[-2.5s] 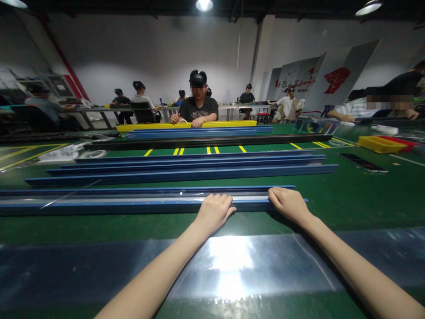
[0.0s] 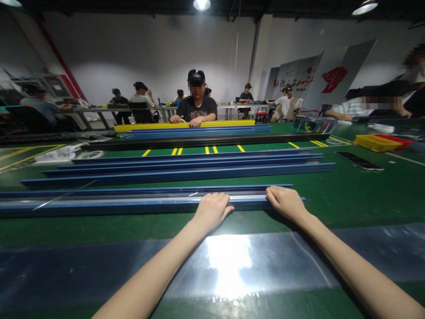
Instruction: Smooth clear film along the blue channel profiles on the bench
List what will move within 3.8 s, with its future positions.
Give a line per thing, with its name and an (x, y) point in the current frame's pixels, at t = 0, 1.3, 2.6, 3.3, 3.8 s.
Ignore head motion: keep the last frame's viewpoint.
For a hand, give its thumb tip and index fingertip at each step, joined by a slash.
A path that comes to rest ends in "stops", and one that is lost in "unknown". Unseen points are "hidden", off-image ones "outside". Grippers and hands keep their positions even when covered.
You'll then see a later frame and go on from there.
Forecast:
long blue channel profile lined with clear film: (141, 201) (135, 203) (124, 202) (144, 200) (152, 200)
left hand: (233, 208)/(226, 205) (229, 206)/(224, 202) (213, 207)/(204, 203) (212, 209)/(208, 196) (217, 210)/(213, 197)
right hand: (266, 191)/(270, 200) (265, 191)/(269, 201) (233, 205)/(235, 204) (259, 200)/(261, 203) (263, 201)/(264, 200)

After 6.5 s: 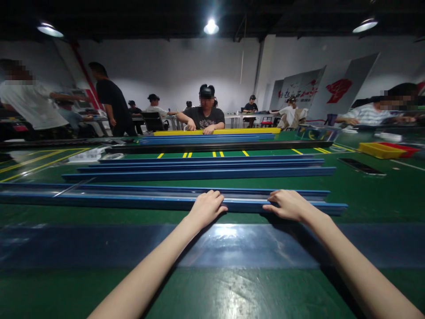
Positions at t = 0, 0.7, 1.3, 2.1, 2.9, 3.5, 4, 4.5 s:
long blue channel profile lined with clear film: (163, 198) (154, 199) (155, 199) (155, 199) (154, 200) (155, 199) (156, 200) (161, 200)
right hand: (263, 205)/(273, 209) (253, 206)/(260, 206) (255, 207)/(259, 205) (255, 207)/(259, 205) (254, 208)/(255, 202) (254, 204)/(256, 205) (256, 204)/(256, 206) (257, 205)/(259, 207)

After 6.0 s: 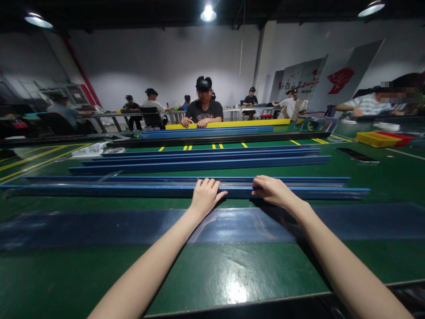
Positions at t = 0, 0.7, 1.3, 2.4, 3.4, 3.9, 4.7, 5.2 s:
long blue channel profile lined with clear film: (185, 188) (189, 189) (190, 189) (190, 189) (191, 189) (199, 189) (215, 189) (213, 189)
right hand: (254, 191)/(257, 192) (261, 192)/(265, 194) (260, 192)/(264, 195) (261, 193)/(264, 193) (248, 193)/(253, 191) (252, 193)/(254, 193) (261, 194)/(268, 192) (245, 194)/(249, 192)

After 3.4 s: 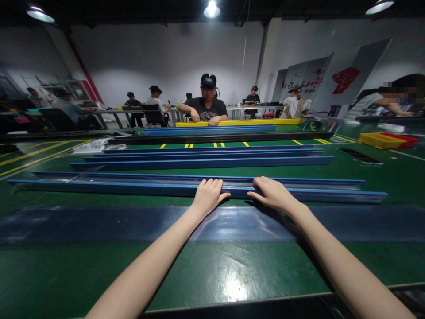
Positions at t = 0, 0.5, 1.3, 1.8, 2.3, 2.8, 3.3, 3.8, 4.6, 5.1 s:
long blue channel profile lined with clear film: (192, 187) (200, 187) (216, 187) (214, 187) (220, 189) stops
right hand: (249, 193)/(255, 190) (253, 192)/(255, 192) (262, 193)/(269, 192) (247, 193)/(250, 191) (254, 193)/(259, 195) (257, 193)/(261, 194) (255, 195)/(258, 193) stops

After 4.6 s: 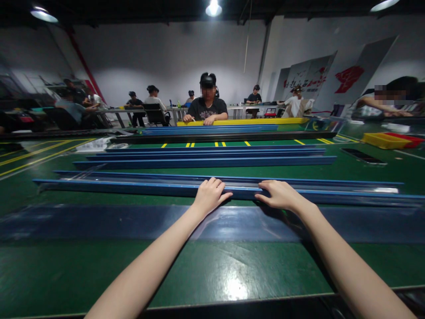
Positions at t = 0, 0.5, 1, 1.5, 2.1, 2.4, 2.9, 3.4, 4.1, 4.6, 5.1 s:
long blue channel profile lined with clear film: (224, 189) (223, 188) (223, 188) (224, 188) (225, 188) (238, 189) stops
right hand: (256, 195)/(260, 193) (254, 194)/(260, 193) (255, 193)/(261, 193) (249, 194)/(254, 192) (250, 192)/(255, 194) (267, 192)/(273, 194) (253, 195)/(259, 192) (249, 192)/(252, 195) (262, 192)/(265, 193) stops

